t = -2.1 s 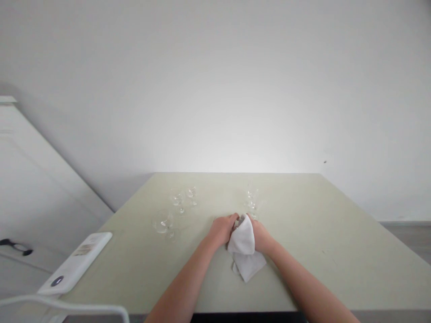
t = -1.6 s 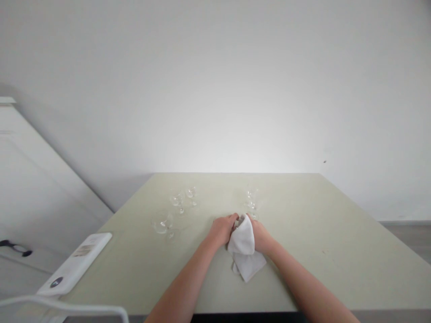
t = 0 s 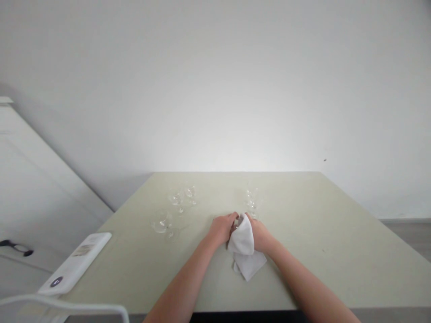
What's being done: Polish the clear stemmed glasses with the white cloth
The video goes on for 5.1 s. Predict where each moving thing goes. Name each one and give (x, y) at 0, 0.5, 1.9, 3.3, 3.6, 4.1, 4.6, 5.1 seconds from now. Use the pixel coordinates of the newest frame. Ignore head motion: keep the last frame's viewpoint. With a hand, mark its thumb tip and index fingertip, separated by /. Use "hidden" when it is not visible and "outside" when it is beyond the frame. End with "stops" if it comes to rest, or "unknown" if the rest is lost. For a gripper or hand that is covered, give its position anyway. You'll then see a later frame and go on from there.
right hand: (240, 233)/(241, 226) (240, 233)/(241, 226) (239, 233)/(242, 226) (242, 227)/(241, 227) (238, 231)/(238, 226) (238, 232)/(236, 224) (239, 230)/(237, 223) (243, 221)/(239, 214)

